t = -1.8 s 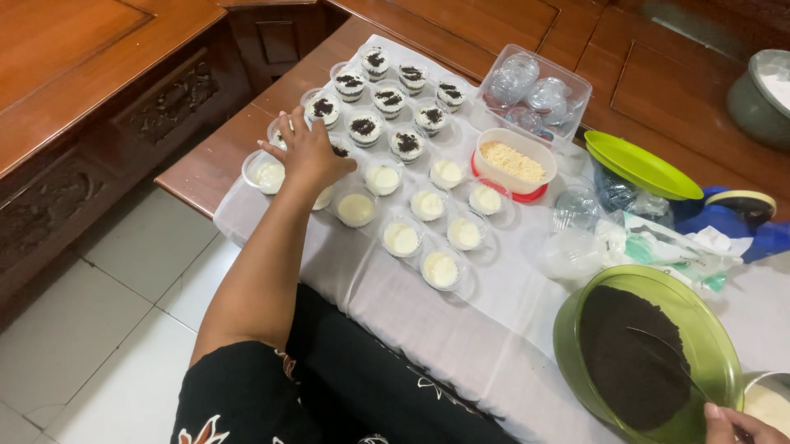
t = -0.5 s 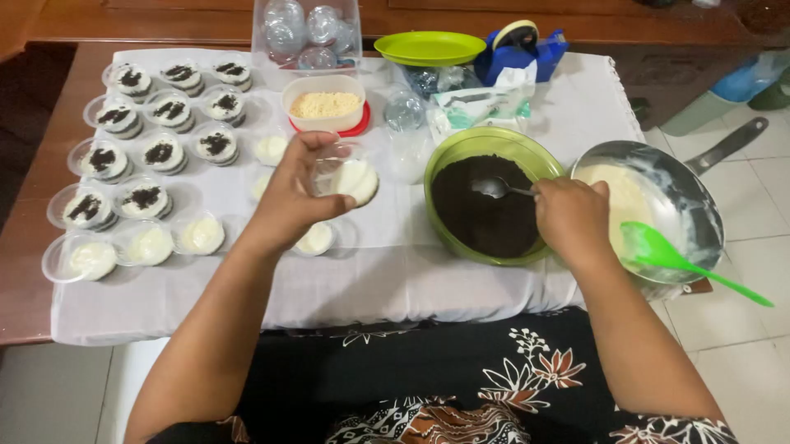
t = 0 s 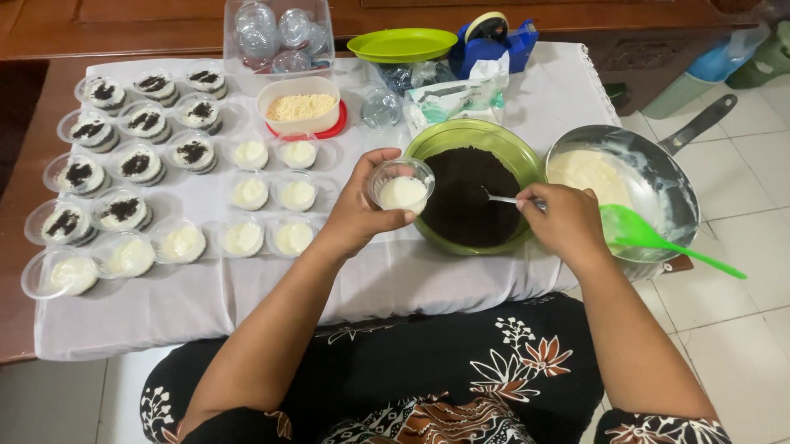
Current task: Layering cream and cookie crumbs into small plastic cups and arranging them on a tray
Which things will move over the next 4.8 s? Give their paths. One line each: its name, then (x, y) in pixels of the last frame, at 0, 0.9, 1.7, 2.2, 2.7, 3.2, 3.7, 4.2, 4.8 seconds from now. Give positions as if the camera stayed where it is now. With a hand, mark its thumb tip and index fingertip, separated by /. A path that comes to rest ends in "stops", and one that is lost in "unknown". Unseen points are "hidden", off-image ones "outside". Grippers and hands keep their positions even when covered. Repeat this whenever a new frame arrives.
small clear plastic dessert cup: (401, 189) (461, 185) (478, 189) (475, 189) (471, 185) (471, 185) (470, 186) (467, 189) (423, 169)
metal spoon: (504, 199) (511, 171) (508, 196) (507, 195) (506, 193) (505, 193) (506, 192) (505, 195) (541, 185)
left hand: (414, 218)/(395, 152) (474, 210)/(460, 156) (490, 226)/(475, 156) (486, 214)/(463, 157) (484, 210)/(457, 156) (481, 210)/(452, 150) (480, 210)/(452, 151) (484, 207)/(449, 161) (447, 190)/(424, 152)
right hand: (524, 207)/(523, 204) (555, 180)/(556, 181) (551, 203)/(556, 207) (548, 203)/(554, 205) (544, 203)/(546, 204) (544, 202)/(546, 203) (543, 201)/(547, 202) (542, 203)/(546, 206) (587, 200)/(592, 200)

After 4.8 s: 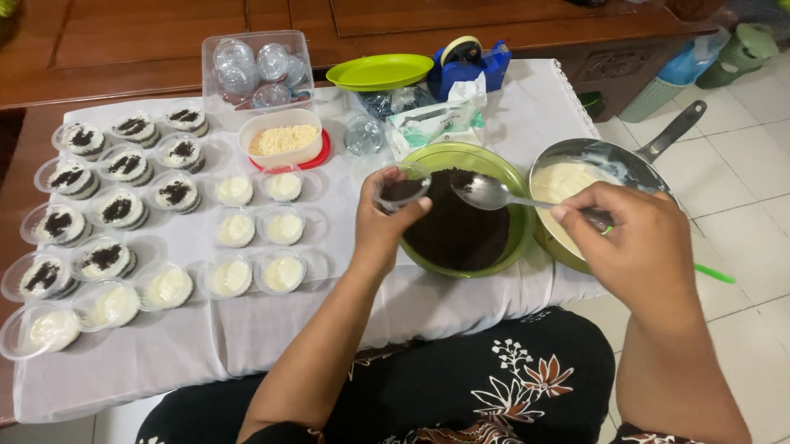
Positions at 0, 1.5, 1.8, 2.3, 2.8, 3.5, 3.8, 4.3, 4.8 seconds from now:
small clear plastic dessert cup: (402, 189) (460, 212) (474, 206) (540, 195) (565, 187) (569, 197) stops
metal spoon: (515, 200) (550, 240) stops
green plastic ladle: (706, 271) (660, 239) (661, 224) (687, 216) (697, 214) (691, 185) (688, 185) stops
left hand: (426, 209)/(402, 172) (469, 244)/(459, 185) (492, 239)/(472, 180) (551, 226)/(535, 167) (569, 220)/(559, 160) (568, 232)/(571, 166) (570, 231)/(571, 169) (571, 231)/(569, 181) (567, 235)/(568, 176)
right hand: (559, 211)/(565, 211) (658, 239)/(667, 249) (667, 242)/(667, 244) (693, 241)/(695, 245) (712, 235)/(715, 251) (690, 213)/(708, 210) (682, 215)/(702, 210) (677, 211)/(697, 207) (676, 215)/(698, 213)

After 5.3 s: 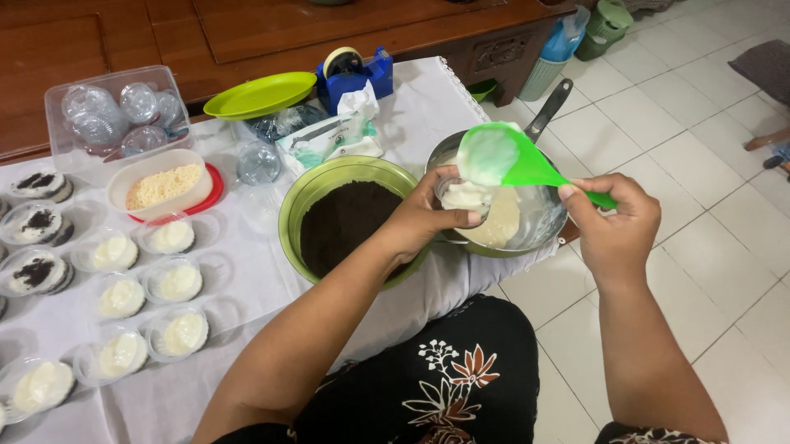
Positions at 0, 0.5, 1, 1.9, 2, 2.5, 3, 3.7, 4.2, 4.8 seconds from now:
small clear plastic dessert cup: (464, 195) (456, 201) (411, 202) (348, 215) (342, 212) (330, 215) (361, 223) (361, 222) (355, 226) (110, 270)
metal spoon: (446, 242) (446, 242) (424, 241) (392, 241) (397, 232) (390, 241) (355, 204) (342, 218) (387, 197) (364, 251)
green plastic ladle: (533, 166) (539, 165) (556, 177) (451, 261) stops
left hand: (472, 222)/(464, 175) (467, 228)/(450, 179) (425, 233)/(397, 170) (361, 246)/(308, 192) (353, 241)/(298, 190) (343, 234)/(289, 192) (363, 254)/(324, 203) (361, 257)/(322, 202) (350, 266)/(303, 196) (101, 311)/(17, 283)
right hand: (567, 190)/(577, 189) (569, 190)/(578, 191) (587, 198)/(592, 205) (439, 234)/(438, 235) (444, 225)/(440, 221) (437, 226)/(444, 225) (422, 190)/(435, 196) (415, 198)/(429, 204) (446, 194)/(455, 192) (422, 233)/(436, 237)

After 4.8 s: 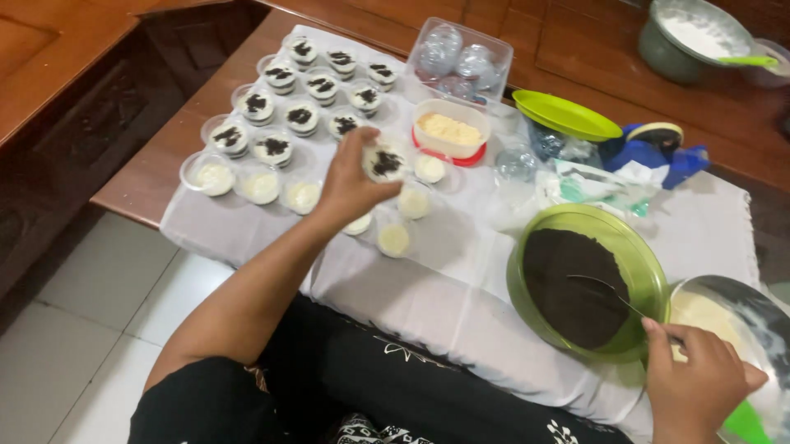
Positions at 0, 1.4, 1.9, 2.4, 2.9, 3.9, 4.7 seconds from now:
small clear plastic dessert cup: (385, 162) (322, 161) stops
small clear plastic dessert cup: (207, 174) (207, 174) (207, 174) (209, 173) (193, 142) (508, 235) (578, 268)
metal spoon: (621, 300) (623, 316) (619, 320) (608, 314) (605, 303) (616, 297) (658, 274)
left hand: (395, 187)/(377, 137) (336, 172)/(300, 143) (310, 152)/(273, 110) (210, 193)/(188, 167) (221, 159)/(177, 133) (536, 273)/(530, 201) (597, 299)/(614, 240)
right hand: (651, 324)/(663, 339) (655, 345)/(671, 358) (650, 343)/(667, 353) (639, 334)/(656, 342) (636, 330)/(642, 326) (642, 317)/(638, 311) (705, 306)/(707, 300)

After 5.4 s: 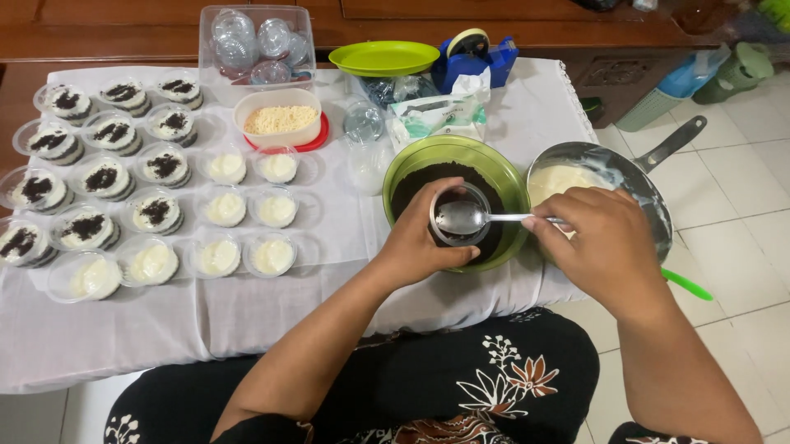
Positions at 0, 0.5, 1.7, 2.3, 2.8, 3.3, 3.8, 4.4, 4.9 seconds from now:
small clear plastic dessert cup: (459, 215) (452, 209) (449, 210) (448, 209) (447, 206) (442, 210) (428, 190) (473, 202) (478, 213)
metal spoon: (494, 217) (486, 220) (507, 212) (515, 207) (517, 203) (527, 206) (522, 214) (653, 223) (653, 223)
green plastic ladle: (676, 279) (676, 279) (676, 279) (676, 279) (676, 279) (676, 279) (676, 279) (649, 244) (674, 237)
left hand: (469, 257)/(460, 183) (472, 244)/(439, 183) (461, 240)/(426, 169) (454, 239)/(418, 167) (457, 231)/(419, 171) (469, 229)/(421, 181) (417, 197)/(439, 171) (475, 235)/(461, 172) (481, 253)/(467, 181)
right hand: (531, 224)/(538, 220) (524, 225)/(530, 221) (522, 221)/(532, 218) (522, 221)/(530, 218) (518, 220)/(521, 220) (522, 220)/(524, 221) (537, 219)/(536, 216) (663, 259)/(661, 269) (680, 227)/(681, 235)

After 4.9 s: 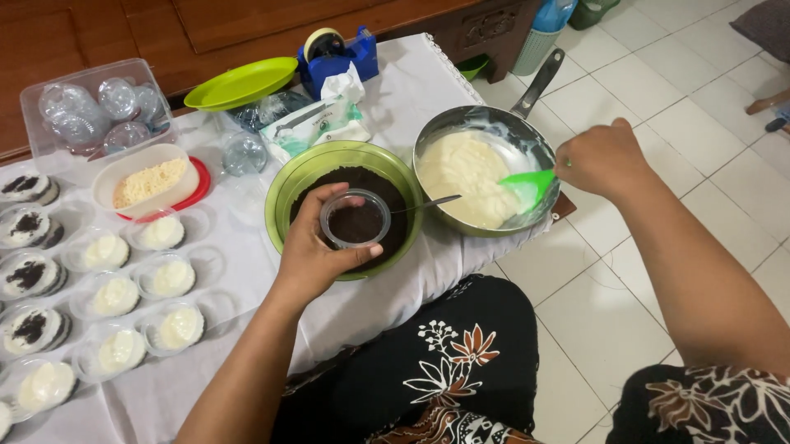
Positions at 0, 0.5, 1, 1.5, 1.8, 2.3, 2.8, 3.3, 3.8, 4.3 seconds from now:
small clear plastic dessert cup: (355, 220) (364, 208) (404, 176) (461, 149) (457, 150) (455, 153) (454, 155) (450, 159) (448, 162) (405, 172)
green plastic ladle: (536, 184) (527, 175) (539, 163) (540, 119) (522, 125) (513, 125) (511, 133) (510, 138) (507, 139) (536, 142)
left hand: (380, 254)/(345, 188) (383, 240)/(351, 181) (426, 206)/(392, 145) (478, 180)/(455, 125) (474, 180)/(448, 124) (472, 169)/(445, 130) (467, 180)/(447, 135) (463, 186)/(436, 139) (463, 183)/(440, 145) (421, 192)/(384, 145)
right hand: (561, 164)/(565, 170) (564, 184)/(563, 185) (574, 176)/(573, 180) (576, 133)/(582, 127) (556, 132)/(566, 126) (548, 137)/(558, 131) (540, 148)/(551, 142) (541, 152)/(556, 146) (538, 157)/(552, 150) (570, 164)/(572, 167)

